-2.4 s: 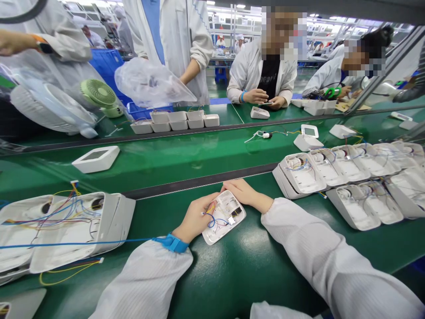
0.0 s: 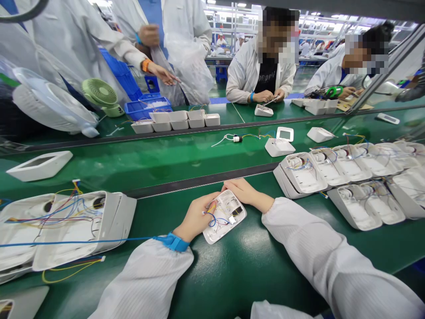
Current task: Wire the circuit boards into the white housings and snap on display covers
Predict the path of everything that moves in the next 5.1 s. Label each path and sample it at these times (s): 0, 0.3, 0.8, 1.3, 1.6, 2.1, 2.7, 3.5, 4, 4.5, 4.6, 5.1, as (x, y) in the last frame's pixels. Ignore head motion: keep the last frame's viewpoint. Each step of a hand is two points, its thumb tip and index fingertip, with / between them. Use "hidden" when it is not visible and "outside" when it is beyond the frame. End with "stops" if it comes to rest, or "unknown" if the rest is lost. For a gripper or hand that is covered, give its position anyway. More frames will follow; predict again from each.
white housing with wires: (280, 148) (280, 148) (280, 148) (280, 148) (280, 148) (280, 148) (280, 148) (280, 148) (280, 148) (227, 158) (231, 159) (321, 142)
right hand: (224, 183)/(223, 195) (224, 183)/(223, 195) (224, 183)/(223, 195) (224, 183)/(223, 195) (224, 183)/(223, 195) (224, 183)/(223, 195) (225, 183)/(224, 195) (224, 183)/(223, 195) (225, 182)/(224, 189) (221, 169)/(222, 166) (220, 170)/(223, 169) (315, 161)/(316, 166)

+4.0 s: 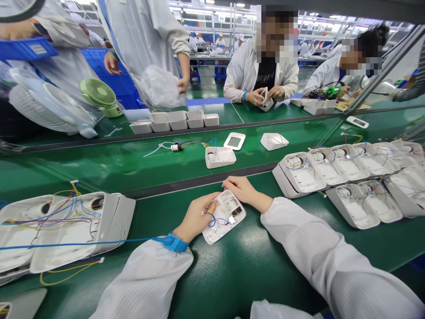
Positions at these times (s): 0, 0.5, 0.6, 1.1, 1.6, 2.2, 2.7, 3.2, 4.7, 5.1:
white housing with wires: (220, 157) (222, 159) (225, 160) (333, 141) (407, 149) (382, 152) hidden hidden hidden hidden
white housing with wires: (274, 141) (274, 141) (274, 141) (274, 141) (274, 141) (274, 141) (230, 146) (224, 147) (416, 149) hidden
left hand: (217, 202)/(223, 195) (218, 203)/(222, 197) (218, 203)/(221, 197) (218, 203)/(222, 196) (218, 203)/(222, 197) (217, 205)/(222, 198) (215, 206)/(225, 199) (216, 205)/(224, 197) (219, 202)/(220, 198) (212, 193)/(218, 192)
right hand: (224, 182)/(223, 190) (220, 169)/(220, 166) (219, 170)/(222, 170) (313, 161)/(314, 166) (404, 153)/(407, 154) (394, 150)/(389, 149) (251, 148)/(250, 146) (234, 153)/(237, 153) (407, 155)/(410, 155) (327, 115)/(325, 112)

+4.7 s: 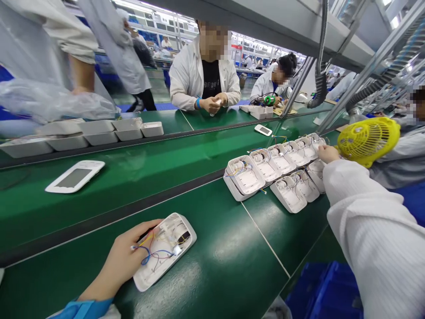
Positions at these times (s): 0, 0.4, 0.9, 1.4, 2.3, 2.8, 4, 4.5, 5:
white housing with wires: (163, 251) (159, 259) stops
white display cover with circuit board: (75, 176) (75, 176) outside (0, 216) (41, 264) (22, 304) outside (23, 318) outside
left hand: (158, 230)/(163, 223) (146, 222)/(157, 217) (75, 185)/(59, 174) unknown
right hand: (316, 148)/(318, 148) (258, 122)/(257, 120) (162, 199)/(162, 203) (161, 225)/(156, 227) (136, 266)/(134, 255) (145, 232)/(143, 232) (134, 246)/(142, 247) (139, 240)/(147, 242) (146, 238)/(153, 240)

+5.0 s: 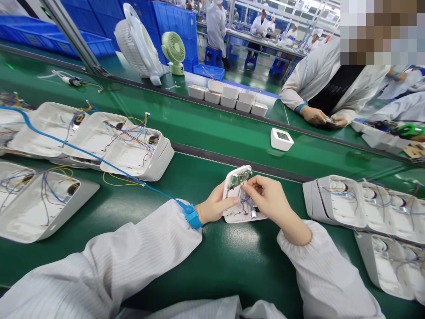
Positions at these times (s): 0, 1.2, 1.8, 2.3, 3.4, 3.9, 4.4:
white display cover with circuit board: (235, 188) (234, 188) (235, 186) (234, 186) (233, 184) (233, 185) (239, 180)
left hand: (240, 200)/(246, 179) (238, 199)/(244, 183) (239, 197)/(245, 184) (240, 197)/(245, 189) (239, 196)/(246, 190) (241, 196)/(246, 190) (215, 175)/(235, 169)
right hand: (245, 186)/(247, 191) (241, 186)/(245, 192) (243, 183)/(245, 190) (245, 183)/(245, 188) (245, 183)/(243, 187) (245, 182)/(244, 186) (252, 183)/(251, 183)

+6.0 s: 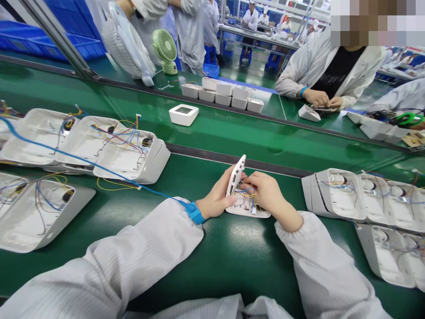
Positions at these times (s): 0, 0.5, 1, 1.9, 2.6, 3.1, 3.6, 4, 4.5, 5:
white housing with wires: (248, 202) (248, 202) (248, 202) (248, 202) (248, 202) (248, 202) (248, 202) (256, 204) (277, 202) (261, 178)
white display cover with circuit board: (236, 175) (237, 176) (240, 178) (238, 176) (241, 177) (241, 180) (248, 190) (252, 199) (250, 196) (240, 189)
left hand: (235, 198)/(239, 165) (237, 199)/(241, 166) (240, 200)/(246, 168) (240, 196)/(244, 168) (243, 200)/(247, 169) (245, 204)/(247, 169) (247, 214)/(255, 178) (248, 224)/(259, 186) (247, 207)/(252, 178) (233, 176)/(231, 173)
right hand: (242, 185)/(241, 186) (242, 184)/(240, 187) (243, 186)/(239, 188) (241, 200)/(240, 197) (252, 197)/(248, 200) (249, 194)/(245, 196) (253, 190)/(247, 190) (250, 175)/(246, 173) (249, 167)/(250, 161) (248, 170)/(248, 168)

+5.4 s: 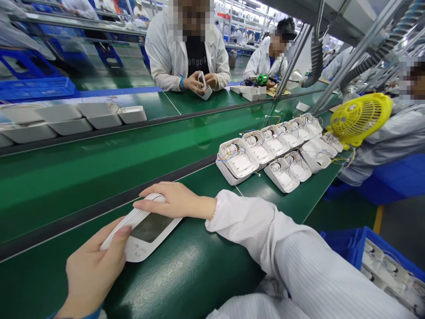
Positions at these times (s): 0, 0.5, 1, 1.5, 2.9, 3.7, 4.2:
white housing with wires: (133, 219) (134, 220) (136, 223) (134, 212) (122, 228) (162, 191) (155, 161)
white display cover with circuit board: (147, 229) (148, 230) (152, 230) (148, 223) (131, 232) (160, 187) (151, 156)
right hand: (130, 209)/(138, 200) (127, 210)/(141, 198) (131, 208)/(145, 201) (135, 208)/(150, 197) (140, 227)/(131, 210) (165, 181)/(171, 175) (168, 177)/(169, 164)

